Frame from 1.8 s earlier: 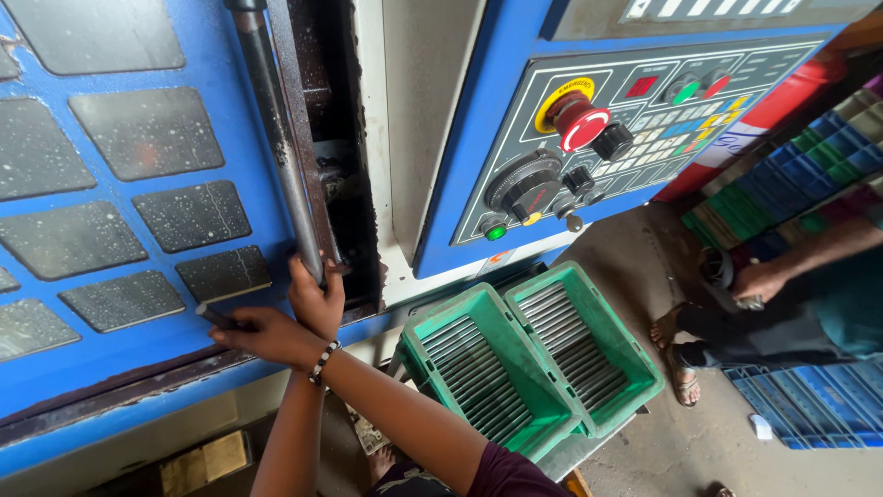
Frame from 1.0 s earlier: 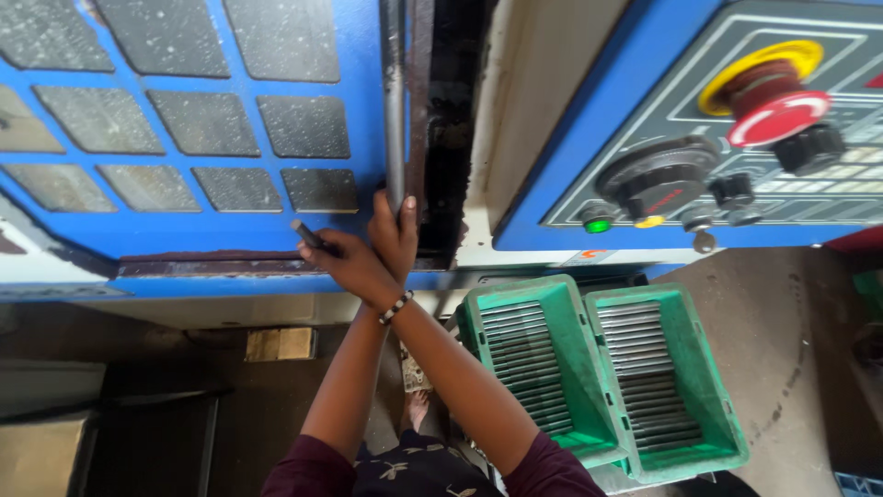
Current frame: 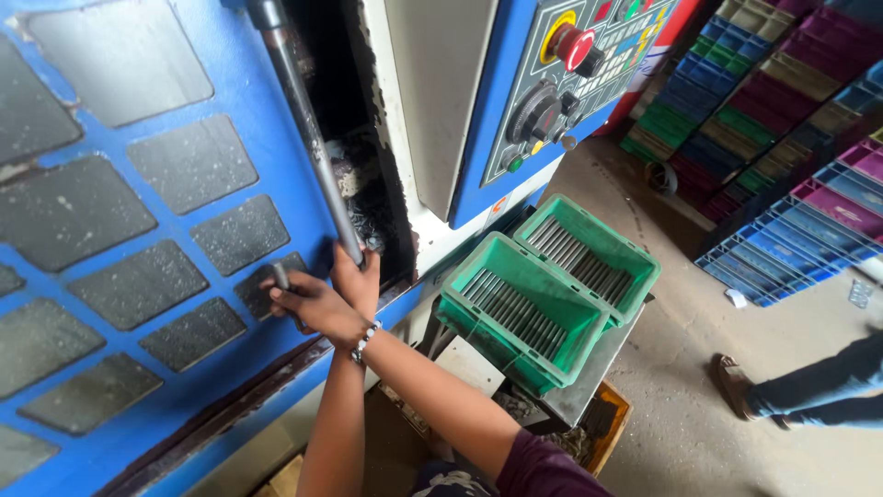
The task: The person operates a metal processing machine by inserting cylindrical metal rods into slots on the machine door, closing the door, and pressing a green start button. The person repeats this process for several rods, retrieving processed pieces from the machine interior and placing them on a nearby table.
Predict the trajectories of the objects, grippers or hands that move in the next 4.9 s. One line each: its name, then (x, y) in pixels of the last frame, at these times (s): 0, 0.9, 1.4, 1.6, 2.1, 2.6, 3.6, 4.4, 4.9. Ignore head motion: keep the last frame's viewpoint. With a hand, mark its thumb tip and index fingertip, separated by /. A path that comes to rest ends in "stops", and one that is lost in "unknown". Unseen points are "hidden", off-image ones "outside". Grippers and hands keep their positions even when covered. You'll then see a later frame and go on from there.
blue sliding machine door with windows: (152, 221) outside outside outside outside outside outside outside (32, 405)
dark metal rod: (287, 291) (235, 340) (153, 320) (154, 295) (121, 280) (108, 289) (106, 277) (118, 282) (118, 282)
shiny machined metal rod: hidden hidden (139, 296) (157, 284) (176, 295) (148, 308) (181, 311) (365, 275) (510, 203)
left hand: (371, 243)/(357, 240) (156, 382)/(148, 401) (115, 424)/(93, 434) (121, 428)/(97, 438) (120, 432)/(101, 440) (116, 433)/(102, 442) (123, 433)/(104, 441) (100, 432)/(67, 433) (100, 420)/(78, 423)
right hand: (269, 290)/(261, 289) (240, 309)/(241, 330) (153, 287)/(147, 296) (198, 255)/(178, 265) (159, 274)/(161, 282) (127, 286)/(127, 294) (160, 331)/(152, 281) (370, 290)/(361, 266) (503, 204)/(517, 164)

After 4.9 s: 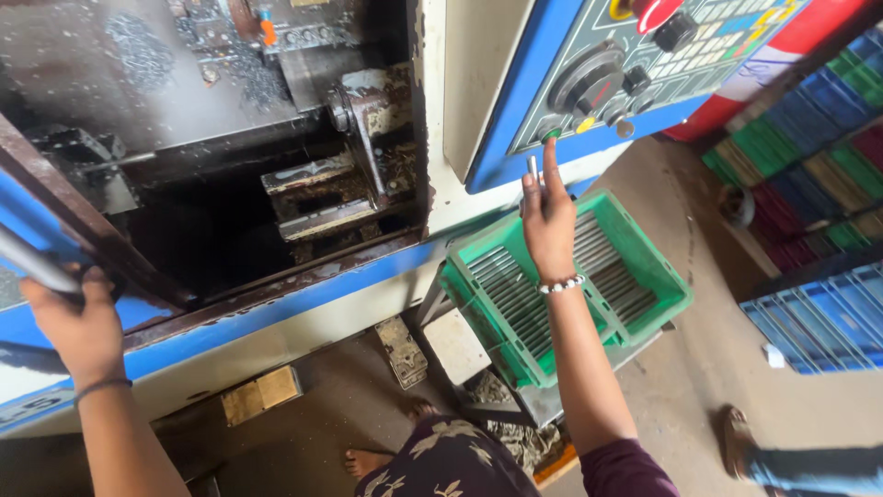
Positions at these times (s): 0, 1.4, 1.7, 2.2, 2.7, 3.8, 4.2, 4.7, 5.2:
blue sliding machine door with windows: (41, 248) (135, 183) (135, 183) (135, 183) hidden hidden hidden hidden hidden
shiny machined metal rod: (534, 181) (366, 410) (261, 494) outside outside hidden hidden hidden hidden
left hand: (94, 279)/(74, 276) outside outside outside outside outside outside unknown
right hand: (527, 180)/(555, 141) (375, 408)/(375, 408) (334, 455)/(336, 447) outside outside outside outside unknown

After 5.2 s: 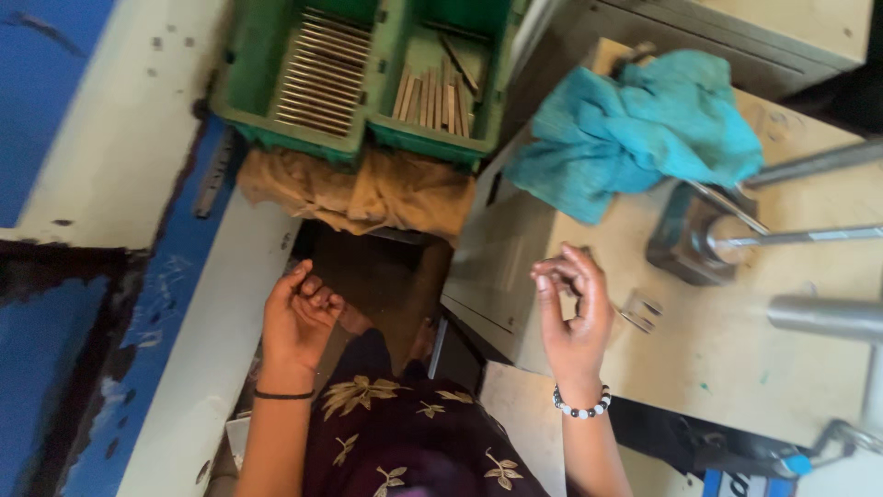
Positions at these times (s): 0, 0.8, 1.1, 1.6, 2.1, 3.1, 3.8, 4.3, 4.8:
dark metal rod: hidden hidden (430, 99) hidden hidden (32, 349) (31, 354) (9, 384) outside
left hand: (299, 270)/(306, 266) outside outside (9, 267)/outside outside (35, 186)/outside (13, 205)/outside (5, 211)/outside (7, 209)/outside
right hand: (542, 277)/(563, 247) (435, 108)/(440, 83) (412, 110)/(422, 85) (437, 81)/(423, 71) unknown

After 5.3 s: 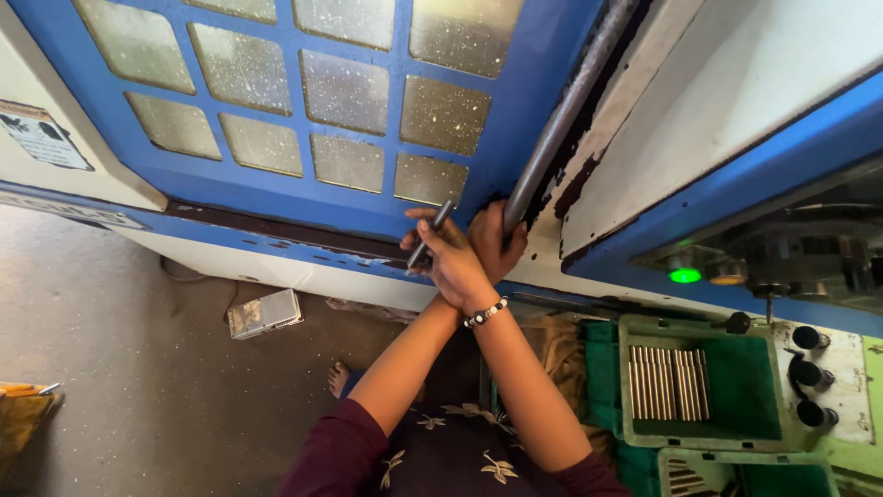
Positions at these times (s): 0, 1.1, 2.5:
right hand: (423, 223)/(410, 217) (439, 218)/(421, 239) (455, 211)/(428, 239)

